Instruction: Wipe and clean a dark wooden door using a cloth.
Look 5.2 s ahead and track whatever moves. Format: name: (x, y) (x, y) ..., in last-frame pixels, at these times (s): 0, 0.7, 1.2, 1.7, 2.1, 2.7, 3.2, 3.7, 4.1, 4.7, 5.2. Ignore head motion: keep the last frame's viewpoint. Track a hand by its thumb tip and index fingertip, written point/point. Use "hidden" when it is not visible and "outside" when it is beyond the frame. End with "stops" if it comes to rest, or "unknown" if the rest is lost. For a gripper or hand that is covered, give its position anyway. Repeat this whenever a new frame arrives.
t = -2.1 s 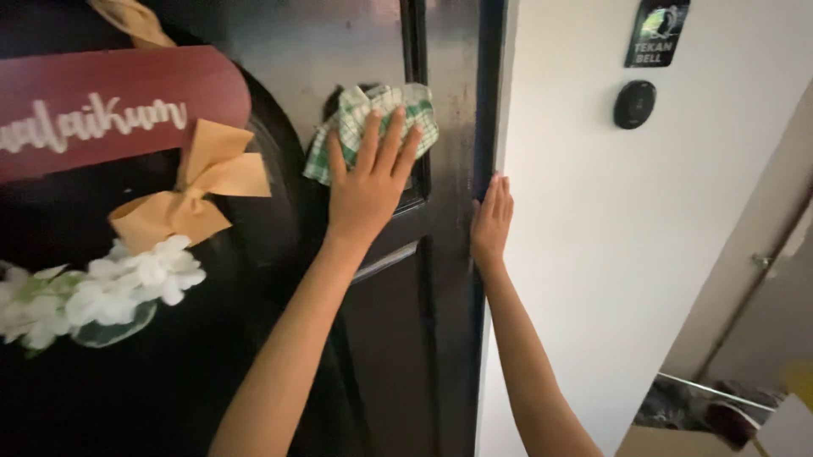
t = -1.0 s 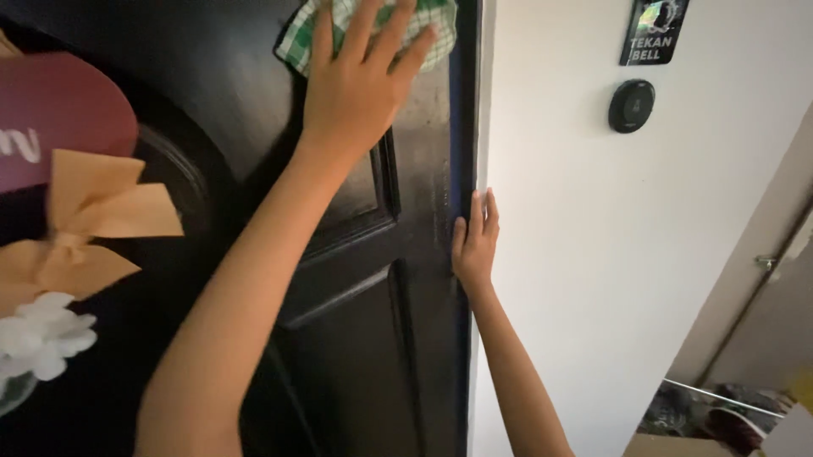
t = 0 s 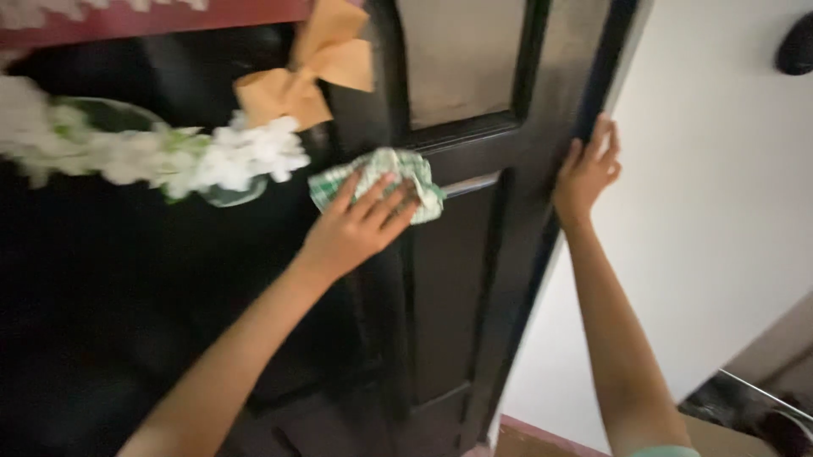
green and white checkered cloth: (379, 185) (356, 236) (380, 157) (388, 297) (400, 204) (379, 332) (388, 286) (365, 347) (338, 312) (284, 384) (312, 253)
left hand: (396, 214)/(410, 196) (337, 261)/(345, 239) (278, 265)/(268, 230) (279, 275)/(272, 245) (280, 282)/(273, 251) (278, 283)/(269, 253) (280, 283)/(271, 253) (281, 289)/(273, 259) (271, 301)/(267, 269) (166, 359)/(169, 327) outside/(209, 450)
right hand: (574, 142)/(601, 115) (353, 298)/(333, 286) (351, 200)/(345, 166) (374, 321)/(373, 309) (383, 230)/(383, 206) (371, 353)/(355, 340) (389, 296)/(369, 293) (367, 367)/(343, 358) (342, 326)/(310, 328) (290, 386)/(253, 401) (317, 268)/(278, 253)

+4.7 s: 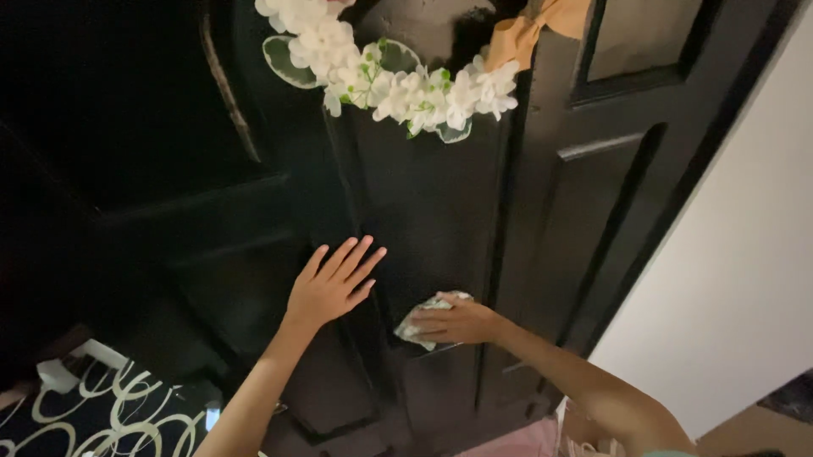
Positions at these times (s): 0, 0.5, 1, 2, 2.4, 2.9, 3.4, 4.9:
green and white checkered cloth: (432, 320) (496, 200) (459, 252) (414, 297) (445, 263) (523, 244) (422, 323) (353, 264)
left hand: (372, 277)/(383, 249) (350, 388)/(372, 365) (350, 340)/(371, 318) (293, 443)/(321, 425) (374, 359)/(404, 357) (399, 249)/(395, 208) (369, 261)/(370, 229) (243, 267)/(228, 230)
right hand: (434, 323)/(409, 329) (490, 216)/(473, 196) (458, 267)/(430, 264) (403, 301)/(376, 307) (435, 271)/(409, 265) (512, 258)/(494, 240) (401, 344)/(376, 346) (323, 282)/(326, 290)

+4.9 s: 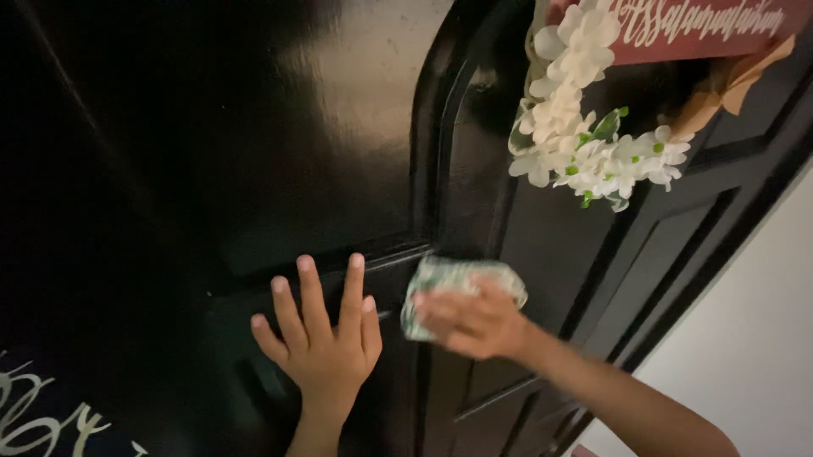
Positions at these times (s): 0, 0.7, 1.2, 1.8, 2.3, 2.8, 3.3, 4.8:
green and white checkered cloth: (461, 297) (464, 274) (450, 324) (465, 217) (452, 332) (628, 213) (510, 322) (520, 349)
left hand: (362, 297)/(352, 257) (364, 299)/(349, 264) (352, 299)/(332, 257) (361, 294)/(343, 255) (365, 291)/(346, 250) (489, 317)/(497, 286) (486, 309)/(498, 281) (486, 322)/(492, 292)
right hand: (425, 314)/(436, 323) (455, 319)/(427, 298) (444, 342)/(428, 354) (457, 267)/(428, 228) (446, 339)/(434, 352) (608, 238)/(629, 214) (495, 340)/(490, 329) (496, 366)/(502, 343)

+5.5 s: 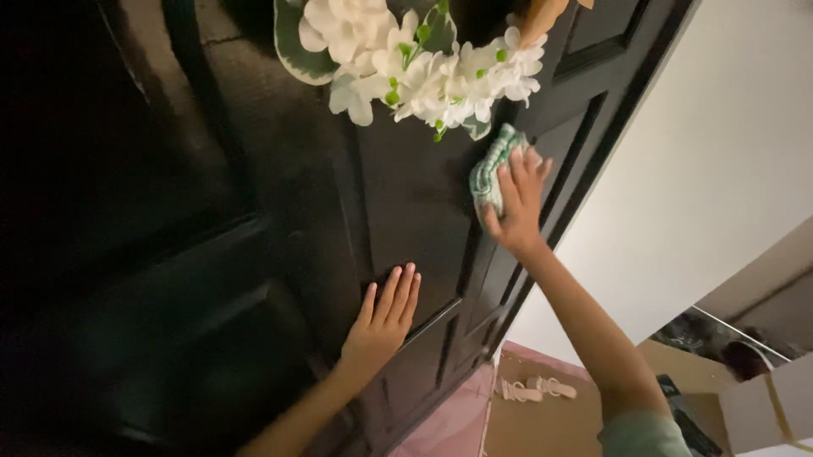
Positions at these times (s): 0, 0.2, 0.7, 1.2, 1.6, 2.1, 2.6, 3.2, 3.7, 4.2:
green and white checkered cloth: (502, 174) (468, 249) (495, 217) (476, 263) (456, 256) (444, 275) (476, 233) (451, 291) (463, 205) (352, 263)
left hand: (405, 303)/(413, 272) (406, 303)/(414, 274) (407, 307)/(413, 277) (406, 319)/(418, 287) (403, 319)/(414, 287) (402, 321)/(411, 289) (401, 319)/(413, 288) (398, 318)/(411, 286) (396, 316)/(409, 286) (387, 306)/(397, 293)
right hand: (483, 200)/(495, 166) (451, 277)/(462, 253) (478, 234)/(482, 213) (463, 286)/(475, 260) (451, 274)/(448, 254) (442, 289)/(431, 278) (471, 243)/(461, 229) (453, 307)/(437, 291) (457, 228)/(457, 201) (434, 275)/(366, 256)

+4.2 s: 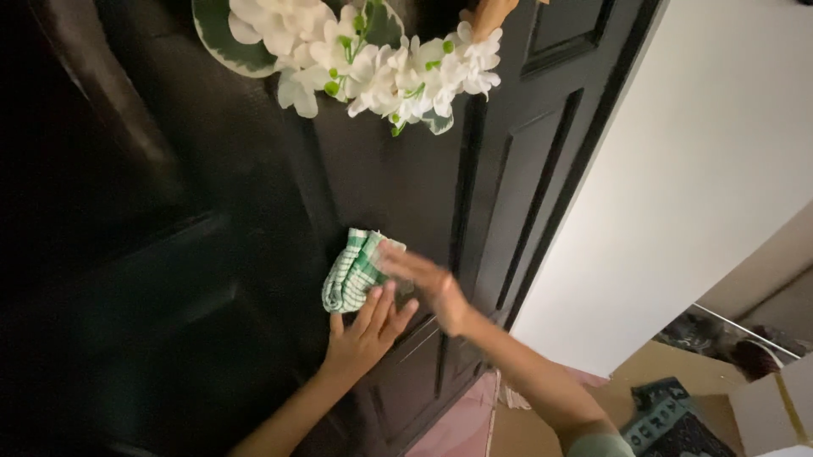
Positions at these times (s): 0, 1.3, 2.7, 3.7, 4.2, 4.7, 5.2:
green and white checkered cloth: (363, 270) (341, 219) (443, 232) (437, 177) (442, 274) (420, 167) (432, 253)
left hand: (398, 312)/(408, 299) (390, 256)/(381, 220) (440, 262)/(452, 235) (433, 233)/(457, 168) (439, 309)/(457, 270) (424, 212)/(447, 153) (427, 287)/(449, 250)
right hand: (446, 280)/(377, 263) (469, 109)/(529, 57) (490, 105)/(541, 66) (499, 113)/(553, 74) stops

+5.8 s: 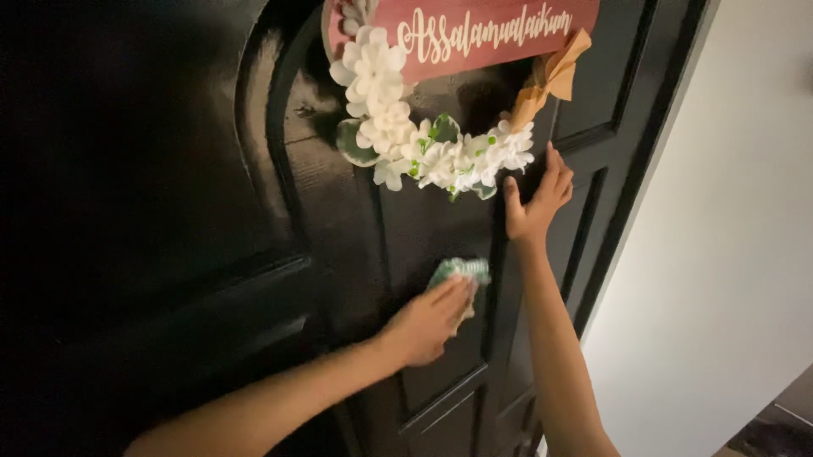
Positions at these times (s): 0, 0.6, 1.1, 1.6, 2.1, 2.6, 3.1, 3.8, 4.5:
green and white checkered cloth: (456, 289) (440, 254) (392, 237) (369, 354) (312, 234) (428, 337) (443, 232) (458, 253) (426, 365)
left hand: (447, 336)/(468, 289) (434, 313)/(453, 253) (404, 294)/(411, 235) (366, 399)/(385, 351) (345, 288)/(339, 211) (430, 379)/(446, 331) (459, 274)/(468, 208) (457, 298)/(478, 240) (418, 396)/(441, 352)

